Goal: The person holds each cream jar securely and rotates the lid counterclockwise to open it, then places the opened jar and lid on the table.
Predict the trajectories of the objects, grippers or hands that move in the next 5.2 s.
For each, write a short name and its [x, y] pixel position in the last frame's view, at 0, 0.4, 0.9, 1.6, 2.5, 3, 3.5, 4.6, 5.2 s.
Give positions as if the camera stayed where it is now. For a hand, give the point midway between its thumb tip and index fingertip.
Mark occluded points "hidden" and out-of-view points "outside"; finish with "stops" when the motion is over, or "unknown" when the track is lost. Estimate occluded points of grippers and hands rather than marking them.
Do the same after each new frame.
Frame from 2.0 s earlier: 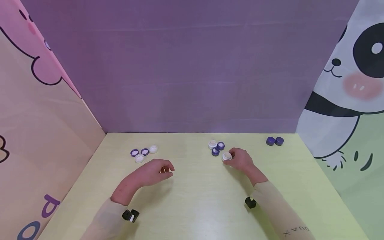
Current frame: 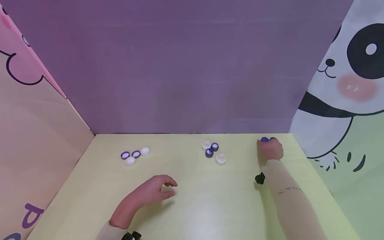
purple cream jar: [265, 141] [264, 141] [261, 142] [244, 149] [213, 178] [202, 184] [197, 187] [196, 178] [196, 183]
purple jar lid: [265, 139] [264, 139] [261, 139] [244, 146] [210, 175] [198, 183] [192, 185] [192, 177] [191, 182]
left hand: [171, 187] [171, 188] [172, 190] [174, 187] [190, 179] [193, 181] [190, 185] [184, 178] [187, 182]
right hand: [256, 143] [258, 141] [254, 142] [236, 148] [205, 177] [194, 184] [189, 186] [189, 178] [188, 183]

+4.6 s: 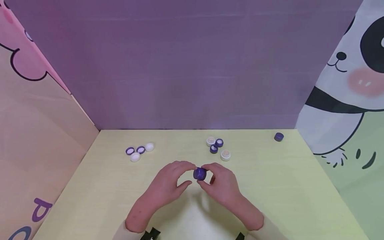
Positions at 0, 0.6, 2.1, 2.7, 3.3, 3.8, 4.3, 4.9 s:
purple cream jar: [202, 175] [202, 179] [201, 182] [200, 182] [200, 183] [199, 184] [198, 181] [202, 177]
purple jar lid: [197, 173] [196, 179] [194, 181] [193, 181] [192, 183] [191, 183] [188, 180] [176, 175]
left hand: [189, 174] [193, 178] [191, 181] [190, 182] [191, 182] [190, 184] [186, 180] [174, 174]
right hand: [195, 174] [193, 179] [192, 183] [191, 183] [191, 182] [190, 184] [191, 181] [195, 177]

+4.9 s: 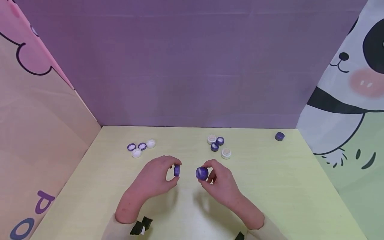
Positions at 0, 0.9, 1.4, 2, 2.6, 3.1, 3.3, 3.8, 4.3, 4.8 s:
purple cream jar: [202, 173] [204, 172] [214, 172] [221, 177] [223, 179] [223, 179] [223, 179] [225, 177] [226, 165] [225, 160]
purple jar lid: [177, 171] [153, 162] [132, 158] [123, 155] [124, 155] [126, 155] stops
left hand: [175, 170] [152, 161] [133, 158] [124, 154] [124, 153] [125, 150] [126, 150] [125, 152] [121, 156] [129, 160]
right hand: [196, 173] [197, 172] [206, 173] [214, 177] [216, 179] [216, 179] [216, 179] [218, 176] [218, 165] [218, 161]

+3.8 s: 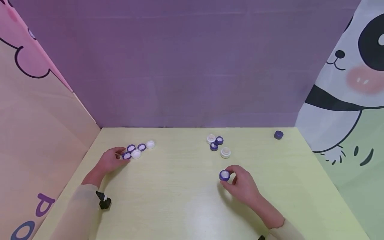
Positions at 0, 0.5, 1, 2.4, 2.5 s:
purple cream jar: [224, 176] [225, 164] [225, 160] stops
left hand: [125, 154] [120, 158] [128, 162] [147, 174] [148, 174]
right hand: [217, 176] [218, 165] [218, 161] [237, 159] [244, 156]

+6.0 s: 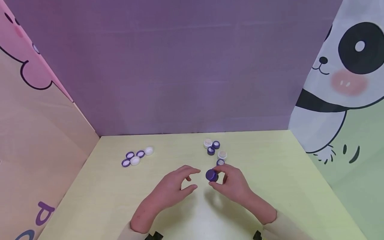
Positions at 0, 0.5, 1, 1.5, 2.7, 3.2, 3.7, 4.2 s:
purple cream jar: [213, 177] [203, 181] [201, 181] [203, 180] [203, 183] [204, 184] [201, 186] [201, 187]
purple jar lid: [210, 175] [198, 180] [196, 181] [197, 178] [197, 181] [198, 184] [195, 185] [195, 186]
left hand: [193, 177] [194, 178] [194, 180] [194, 179] [194, 180] [193, 183] stops
right hand: [205, 176] [193, 181] [192, 181] [194, 180] [194, 183] [195, 184] [193, 185] [193, 186]

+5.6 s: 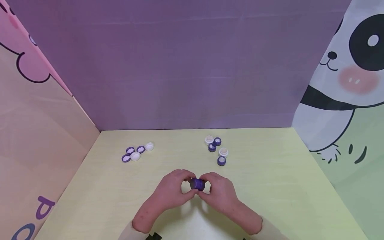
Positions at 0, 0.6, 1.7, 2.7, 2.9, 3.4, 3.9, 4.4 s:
purple cream jar: [201, 185] [211, 178] [230, 168] [236, 163] [235, 163] [234, 164] [232, 164] [229, 162]
purple jar lid: [193, 183] [187, 182] [140, 170] [130, 166] stops
left hand: [191, 183] [183, 183] [140, 169] [129, 166] stops
right hand: [193, 184] [204, 179] [224, 169] [229, 164] [228, 164] [228, 164] [225, 165] [223, 163]

